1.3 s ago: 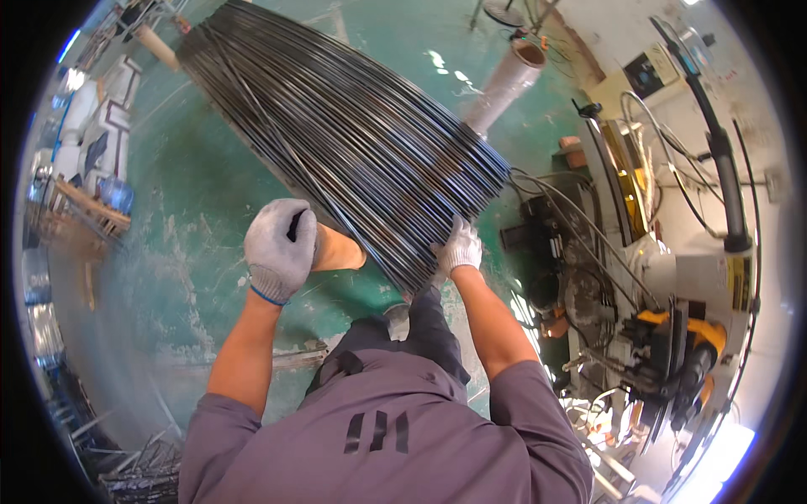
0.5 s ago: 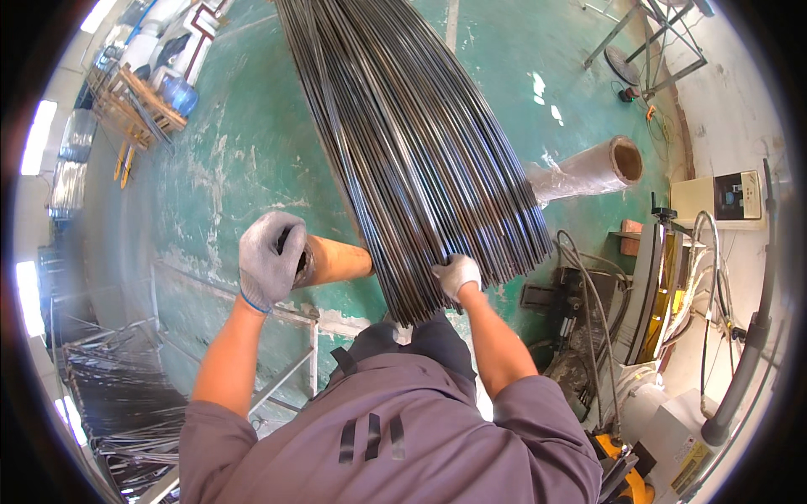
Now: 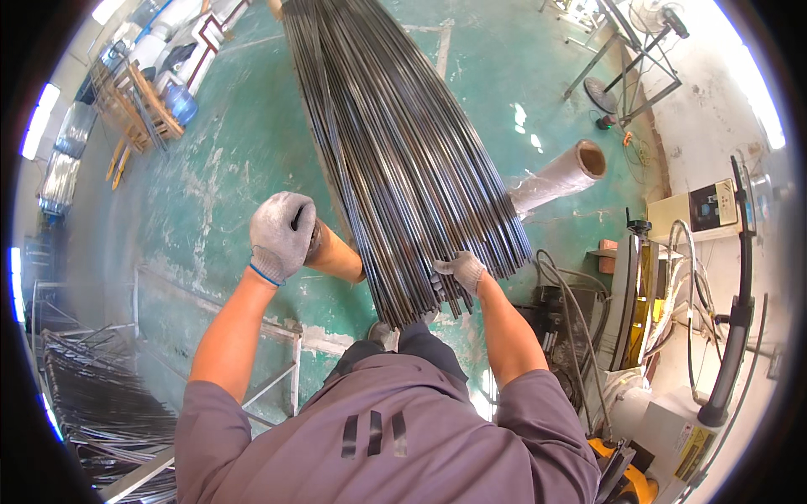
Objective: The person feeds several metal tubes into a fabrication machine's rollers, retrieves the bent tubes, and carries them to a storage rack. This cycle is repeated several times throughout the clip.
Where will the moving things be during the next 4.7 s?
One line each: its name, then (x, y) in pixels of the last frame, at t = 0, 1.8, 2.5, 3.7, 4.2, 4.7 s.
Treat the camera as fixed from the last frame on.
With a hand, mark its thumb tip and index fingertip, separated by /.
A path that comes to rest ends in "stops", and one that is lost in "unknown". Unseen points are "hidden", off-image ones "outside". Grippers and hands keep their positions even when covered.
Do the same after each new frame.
bundle of dark metal tubes: (411, 176) (483, 340) (560, 408) (561, 429) stops
left hand: (308, 206)/(307, 206) (558, 432)/(569, 423) (652, 392)/(660, 384) (652, 409)/(647, 416) (659, 340)/(658, 347) (652, 392)/(649, 395)
right hand: (436, 261)/(438, 266) outside outside (567, 489)/(569, 487) (575, 498)/(581, 492) (571, 495)/(577, 492)

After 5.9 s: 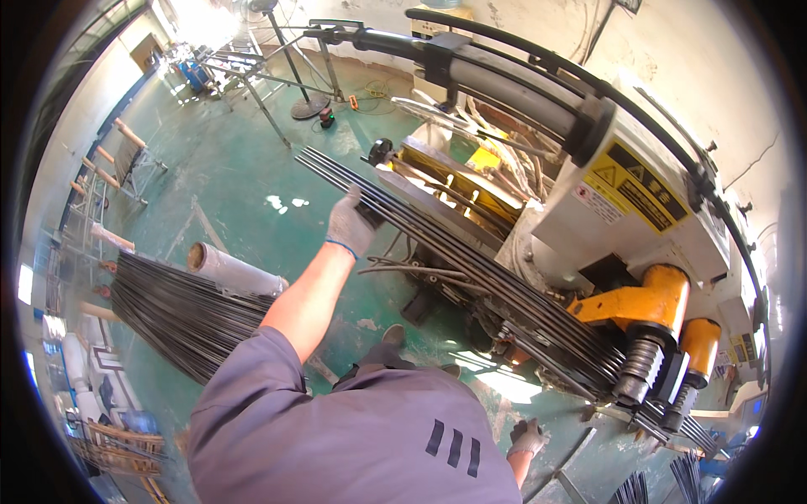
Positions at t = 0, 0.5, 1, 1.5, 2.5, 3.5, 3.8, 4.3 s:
bundle of dark metal tubes: (511, 290) (486, 279) (513, 314) (496, 365) (546, 327) (607, 357) (609, 343) (601, 330)
left hand: (356, 185)/(370, 187) (310, 148)/(321, 150) (298, 147)/(314, 152) (412, 269)/(417, 264) (439, 244)/(452, 248) (630, 146)/(638, 93) unknown
right hand: (535, 418)/(531, 422) (483, 441)/(477, 442) (501, 403)/(498, 405) (528, 409)/(526, 411) (531, 437)/(529, 436) (652, 389)/(656, 378) (660, 376)/(663, 368) (660, 373)/(666, 367)

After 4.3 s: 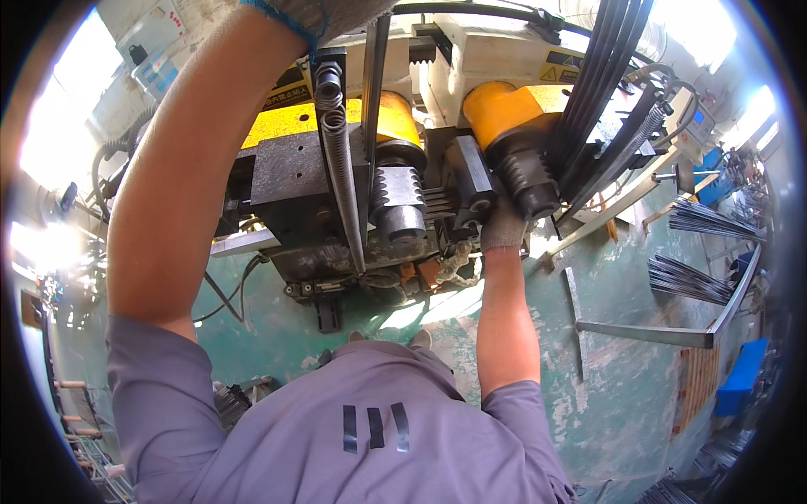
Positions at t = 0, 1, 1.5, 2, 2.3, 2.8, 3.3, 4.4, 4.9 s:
bundle of dark metal tubes: (438, 203) (448, 202) (445, 203) (441, 214) (437, 211) (430, 218) (427, 237) outside hidden
right hand: (497, 181)/(504, 171) (505, 184)/(511, 175) (503, 186)/(511, 176) (492, 196)/(494, 188) (491, 197)/(492, 189) (486, 202)/(485, 192) (485, 216)/(492, 200) unknown

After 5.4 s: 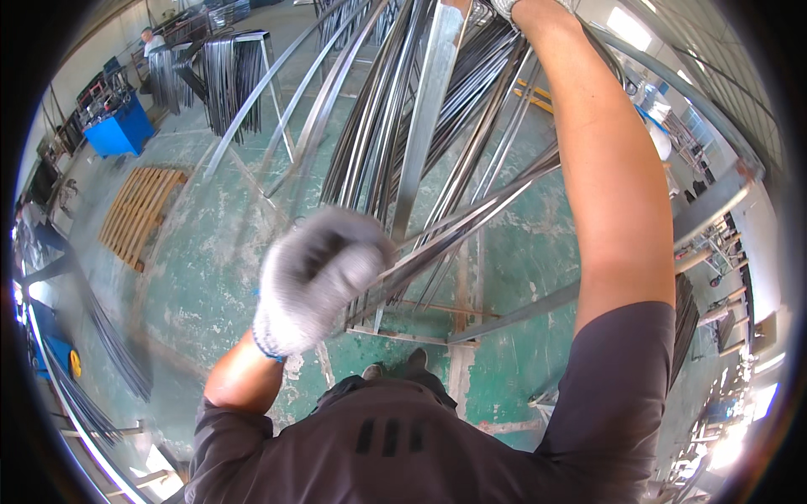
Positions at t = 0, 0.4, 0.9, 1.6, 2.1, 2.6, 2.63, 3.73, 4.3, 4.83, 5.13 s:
bundle of dark metal tubes: (523, 170) (481, 63) (452, 42) hidden hidden hidden hidden hidden hidden hidden hidden
bundle of dark metal tubes: hidden hidden hidden hidden hidden hidden hidden (624, 398) (626, 419) (584, 458) (580, 494)
left hand: (378, 258)/(377, 240) (384, 133)/(393, 105) (409, 200)/(359, 185) (396, 182)/(377, 161) (375, 157)/(362, 145) (496, 368)/(498, 362) (517, 379)/(519, 374) (607, 419)/(607, 417) (600, 435)/(595, 436) (595, 459)/(594, 461) (626, 480)/(625, 482)
right hand: outside outside outside (436, 183)/(449, 174) (498, 422)/(508, 418) (572, 455)/(582, 465) (576, 452)/(585, 462) (578, 442)/(573, 442) (575, 471)/(565, 479) outside outside

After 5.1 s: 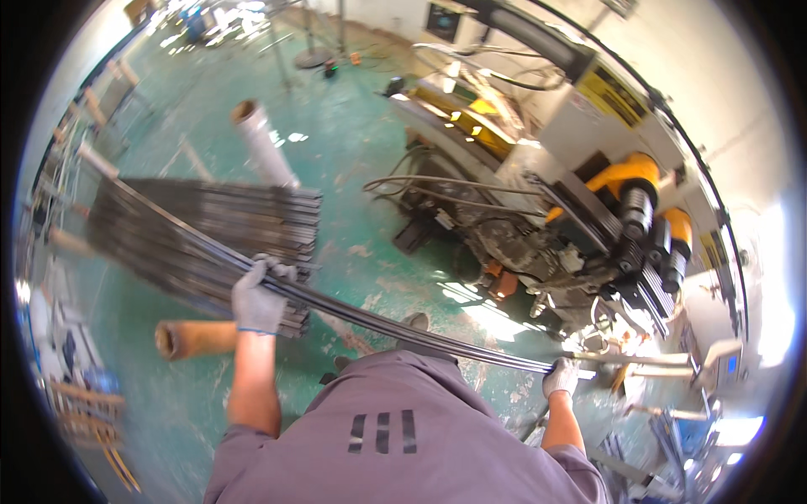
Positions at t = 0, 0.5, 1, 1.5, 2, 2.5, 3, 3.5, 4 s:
bundle of dark metal tubes: (338, 310) (496, 225) (552, 183) (580, 191) (590, 207) (601, 208) (590, 197) (603, 178) (556, 134)
left hand: (268, 265)/(271, 259) (427, 160)/(431, 156) (414, 89)/(418, 90) (488, 123)/(491, 122) (485, 112)/(493, 117) (481, 112)/(490, 118) (516, 138)/(522, 141) (508, 126)/(515, 133) (454, 100)/(467, 106)
right hand: (558, 369)/(559, 366) (574, 319)/(573, 315) (627, 288)/(620, 284) (613, 253)/(614, 251) (592, 264)/(596, 267) (612, 258)/(610, 247) (608, 262)/(606, 260) (583, 308)/(575, 310) (554, 308)/(547, 311)

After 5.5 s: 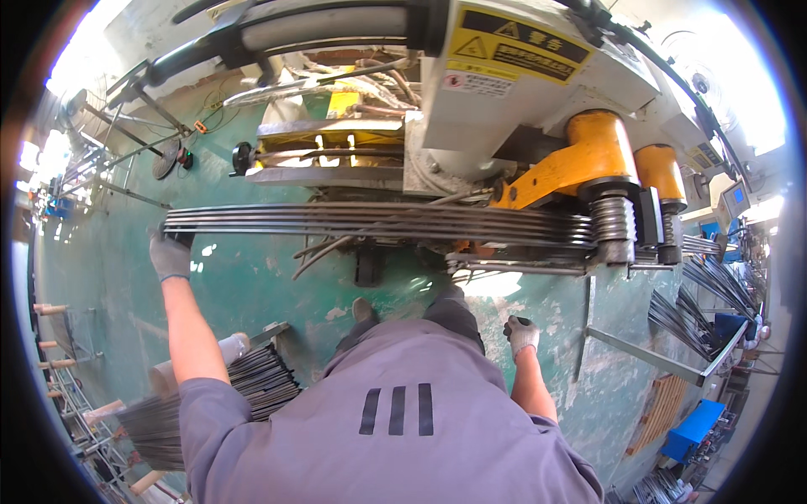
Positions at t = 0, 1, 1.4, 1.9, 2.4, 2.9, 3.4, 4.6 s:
bundle of dark metal tubes: (454, 223) (458, 212) (458, 212) (458, 212) (657, 264) (596, 221) stops
left hand: (155, 225)/(171, 212) (376, 257)/(384, 260) (359, 272)/(367, 273) (328, 256)/(353, 248) (696, 23)/outside (736, 148)/(732, 133) (750, 159)/(741, 131) (738, 91)/(738, 78)
right hand: (512, 318)/(509, 320) (529, 325)/(526, 329) (535, 300)/(532, 306) (545, 305)/(542, 305) (613, 264)/(610, 255) (629, 230)/(627, 220) (634, 216)/(630, 208) (633, 217)/(629, 207)

